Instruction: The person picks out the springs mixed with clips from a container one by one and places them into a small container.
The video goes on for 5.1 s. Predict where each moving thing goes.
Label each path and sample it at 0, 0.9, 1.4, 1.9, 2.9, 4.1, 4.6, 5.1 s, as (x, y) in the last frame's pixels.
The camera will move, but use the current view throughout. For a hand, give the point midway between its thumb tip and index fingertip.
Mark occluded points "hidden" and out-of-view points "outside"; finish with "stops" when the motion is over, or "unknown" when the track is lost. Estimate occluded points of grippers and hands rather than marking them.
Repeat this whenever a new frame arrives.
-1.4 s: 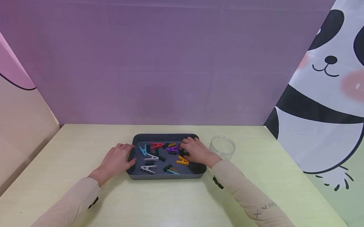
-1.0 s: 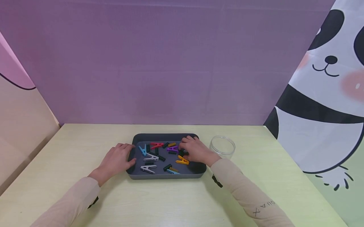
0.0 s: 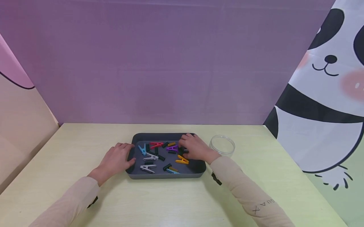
black spring: (181, 151) (189, 140) (199, 138) (209, 137) (217, 143) (215, 166) stops
right hand: (188, 150) (195, 141) (205, 139) (215, 137) (223, 142) (223, 141) (219, 137) (209, 139)

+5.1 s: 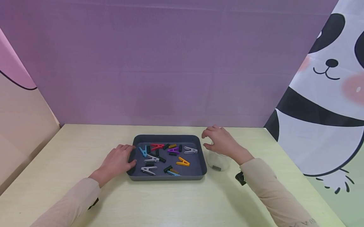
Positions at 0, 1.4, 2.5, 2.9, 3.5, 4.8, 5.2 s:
black spring: (180, 149) (180, 149) (181, 148) (181, 148) (182, 145) (197, 136) (207, 137)
right hand: (210, 141) (189, 148) (188, 147) (187, 147) (188, 145) (203, 137) (214, 137)

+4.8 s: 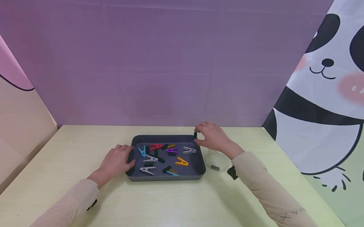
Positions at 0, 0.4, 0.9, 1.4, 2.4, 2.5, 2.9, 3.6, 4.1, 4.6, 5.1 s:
black spring: (196, 136) (205, 136) (216, 139) (218, 144) (221, 163) (221, 163) (221, 163) hidden hidden hidden hidden
right hand: (202, 136) (212, 137) (222, 139) (224, 144) (223, 145) (223, 145) (221, 142) (205, 147) (195, 158) (187, 164) (183, 166)

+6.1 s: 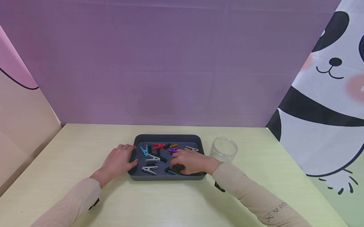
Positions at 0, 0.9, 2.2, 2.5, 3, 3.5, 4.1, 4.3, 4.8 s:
yellow spring: (176, 171) (176, 171) (176, 170) (177, 169) (179, 167) (186, 160) (196, 151) (201, 147) (213, 143)
right hand: (183, 169) (184, 170) (184, 169) (185, 169) (186, 166) (192, 159) (204, 150) (208, 147) (220, 142)

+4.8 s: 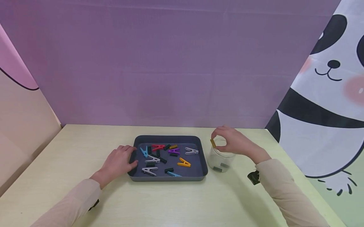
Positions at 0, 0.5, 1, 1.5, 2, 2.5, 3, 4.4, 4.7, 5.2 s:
yellow spring: (213, 144) (220, 146) (220, 147) (211, 162) (211, 162) (211, 162) hidden hidden hidden hidden
right hand: (220, 143) (227, 144) (227, 146) (227, 147) (225, 145) (217, 144) (204, 153) (180, 166) stops

